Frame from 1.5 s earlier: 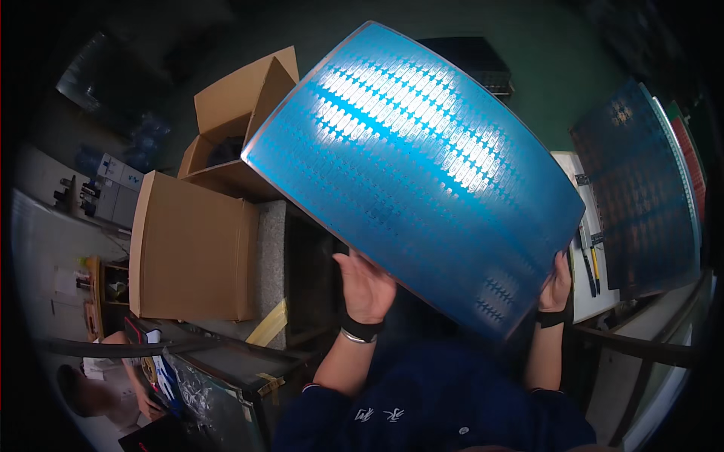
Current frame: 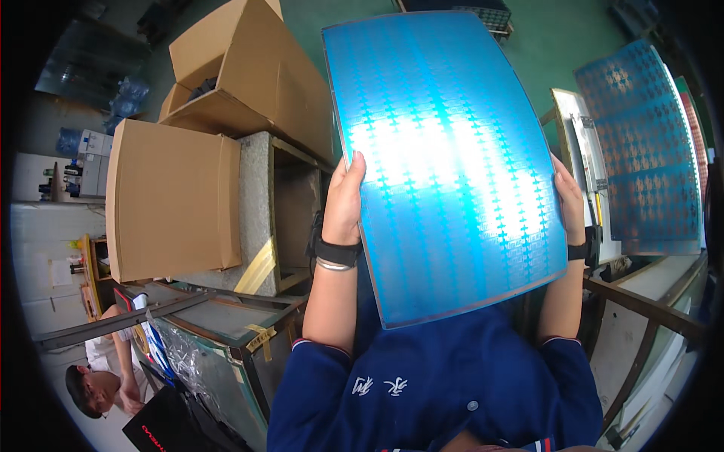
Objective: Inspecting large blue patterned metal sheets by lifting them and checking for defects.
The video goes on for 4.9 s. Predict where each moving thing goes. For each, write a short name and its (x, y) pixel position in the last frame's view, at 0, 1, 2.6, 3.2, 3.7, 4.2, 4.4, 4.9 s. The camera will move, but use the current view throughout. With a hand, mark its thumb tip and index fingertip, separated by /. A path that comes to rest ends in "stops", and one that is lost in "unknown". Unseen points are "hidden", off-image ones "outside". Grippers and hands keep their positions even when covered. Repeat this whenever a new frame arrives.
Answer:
blue patterned metal sheet: (445, 167) (447, 188) (485, 100) (481, 115) (467, 62) (461, 81) (462, 81) (456, 91)
left hand: (358, 151)/(374, 139) (341, 159)/(364, 158) (368, 137)/(374, 119) (385, 134)/(383, 119) (364, 172)/(371, 168) stops
right hand: (557, 174)/(544, 152) (546, 172)/(527, 154) (585, 154)/(585, 138) (564, 184)/(556, 168) (499, 111)/(503, 98) (484, 110)/(487, 97) (485, 112)/(489, 99) (453, 127)/(458, 110)

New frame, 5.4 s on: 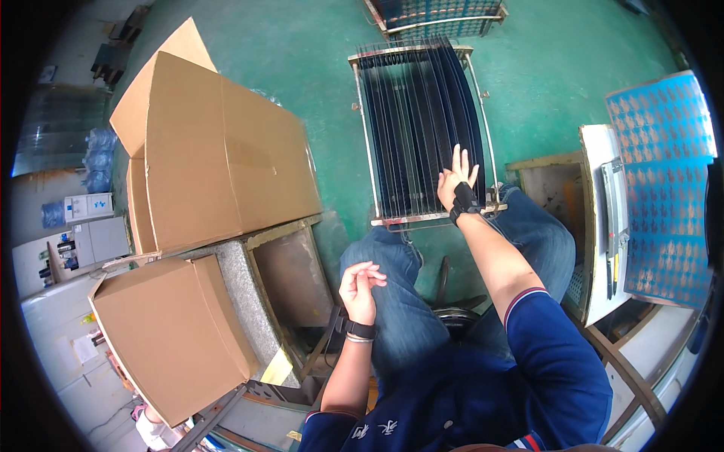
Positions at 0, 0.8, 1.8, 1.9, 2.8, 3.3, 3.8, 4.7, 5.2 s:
blue patterned metal sheet: hidden (500, 256) (477, 291) (479, 288) (553, 301) (506, 314) (489, 299) (474, 286) (472, 296)
left hand: (361, 270)/(368, 264) (355, 277)/(362, 230) (355, 325)/(361, 291) (361, 330)/(364, 295) (355, 361)/(347, 347) (351, 334)/(349, 322) (331, 352)/(341, 324) (326, 331)/(330, 317) (325, 318)/(336, 308)
right hand: (442, 176)/(446, 175) (595, 289)/(580, 283) (573, 310)/(563, 281) (575, 308)/(563, 281) (646, 299)/(652, 279) (629, 274)/(626, 243) (605, 292)/(604, 251) (649, 284)/(648, 256) (651, 278)/(640, 253)

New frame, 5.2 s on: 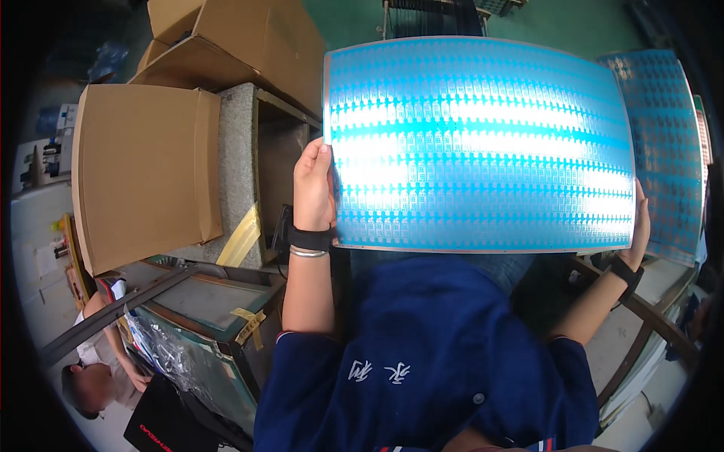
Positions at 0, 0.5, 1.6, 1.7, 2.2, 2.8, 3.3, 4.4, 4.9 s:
blue patterned metal sheet: (481, 145) (504, 147) (537, 120) (534, 137) (545, 157) (549, 58) (500, 31) hidden hidden
left hand: (327, 144)/(340, 139) (312, 153)/(324, 148) (276, 127)/(284, 117) (281, 131)/(283, 123) (320, 133)/(327, 109) (450, 151)/(460, 137) (390, 150)/(399, 147) (384, 158)/(393, 155) (383, 141)/(392, 140)
right hand: (645, 198)/(632, 179) (633, 198)/(624, 179) (638, 204)/(639, 184) (644, 207)/(647, 197) (639, 202)/(631, 176) (576, 164)/(572, 147) (516, 94)/(526, 81) (441, 98)/(446, 96) (562, 99)/(552, 100)

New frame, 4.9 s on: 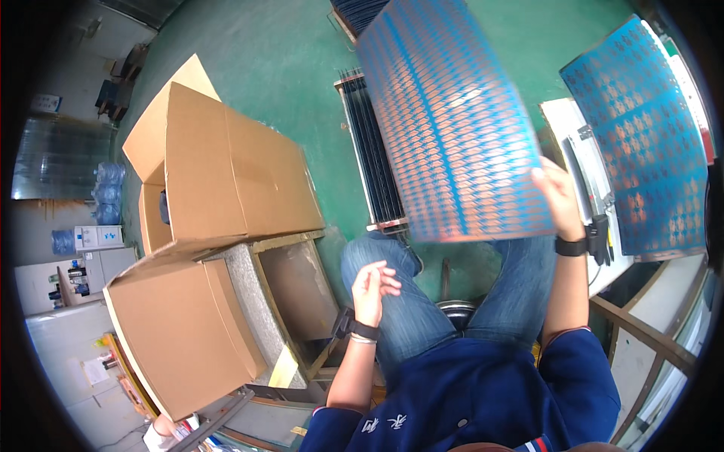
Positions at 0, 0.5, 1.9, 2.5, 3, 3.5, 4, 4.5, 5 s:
blue patterned metal sheet: (450, 124) (478, 210) (479, 194) (481, 255) (477, 297) (478, 286) (462, 259) (460, 245) (476, 236)
left hand: (375, 269)/(384, 262) (385, 283)/(389, 259) (331, 309)/(335, 290) (288, 312)/(291, 302) (330, 327)/(315, 302) (354, 319)/(350, 289) (351, 312)/(344, 281) (335, 322)/(323, 294) (301, 310)/(303, 292)
right hand: (535, 176)/(525, 175) (589, 249)/(566, 229) (592, 241)/(587, 218) (622, 261)/(619, 239) (626, 243)/(610, 228) (615, 241)/(597, 221) (620, 242)/(612, 229) (607, 242)/(603, 225) (603, 273)/(604, 235)

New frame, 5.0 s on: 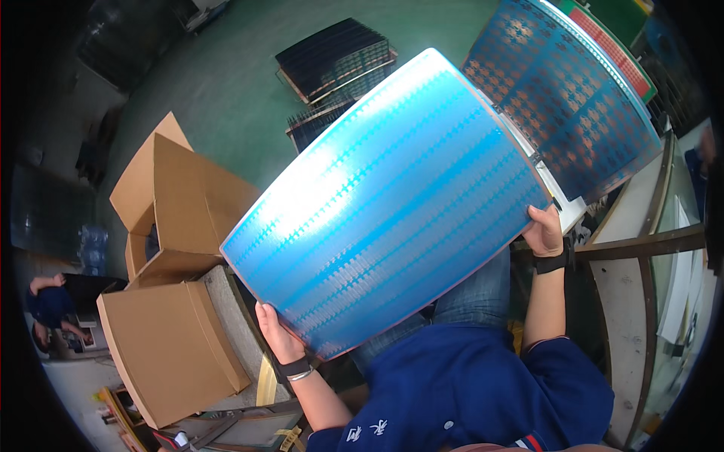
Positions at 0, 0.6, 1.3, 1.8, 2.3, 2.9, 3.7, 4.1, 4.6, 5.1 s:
blue patterned metal sheet: (390, 203) (396, 215) (389, 212) (417, 230) (424, 171) (361, 137) (357, 150) (347, 149) hidden hidden
left hand: (266, 305)/(267, 291) (266, 307)/(267, 292) (233, 319)/(233, 307) (281, 310)/(274, 296) (335, 274)/(333, 264) (335, 271)/(337, 262) (333, 274)/(338, 267) (334, 274)/(340, 268) (336, 277)/(342, 271) (331, 271)/(336, 265)
right hand: (533, 207)/(525, 178) (526, 216)/(517, 183) (538, 189)/(531, 172) (550, 164)/(523, 153) (507, 208)/(469, 193) (397, 171)/(398, 154) (382, 153)/(380, 140) (363, 168)/(361, 153) (361, 203)/(363, 189) (414, 152)/(416, 162)

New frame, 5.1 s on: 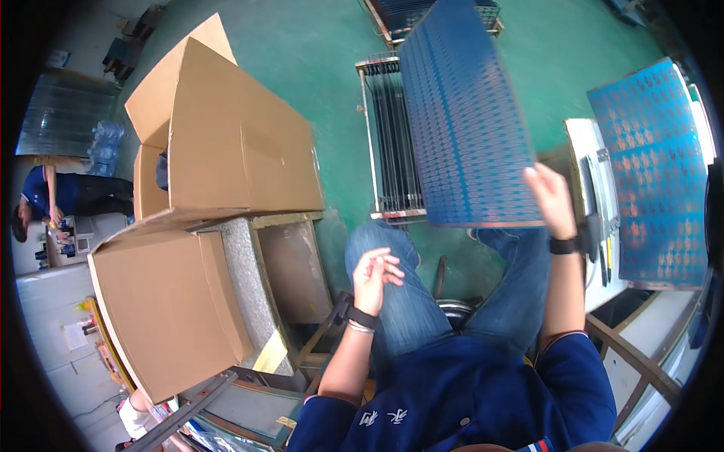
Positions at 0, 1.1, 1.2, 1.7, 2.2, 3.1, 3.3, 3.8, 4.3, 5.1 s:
blue patterned metal sheet: (466, 124) (480, 255) (484, 252) (509, 176) (524, 261) (508, 306) (502, 291) (475, 262) (483, 249) (510, 165)
left hand: (380, 257)/(387, 250) (366, 304)/(373, 270) (359, 309)/(367, 275) (348, 308)/(352, 278) (296, 298)/(303, 283) (322, 309)/(315, 278) (350, 303)/(355, 276) (335, 297)/(338, 271) (302, 304)/(294, 278) (393, 272)/(396, 260)
right hand: (527, 171)/(521, 179) (596, 276)/(573, 245) (594, 269)/(572, 239) (552, 288)/(552, 249) (645, 299)/(645, 273) (641, 280)/(627, 258) (624, 269)/(617, 244) (627, 274)/(621, 253) (608, 279)/(609, 252) (502, 290)/(507, 257)

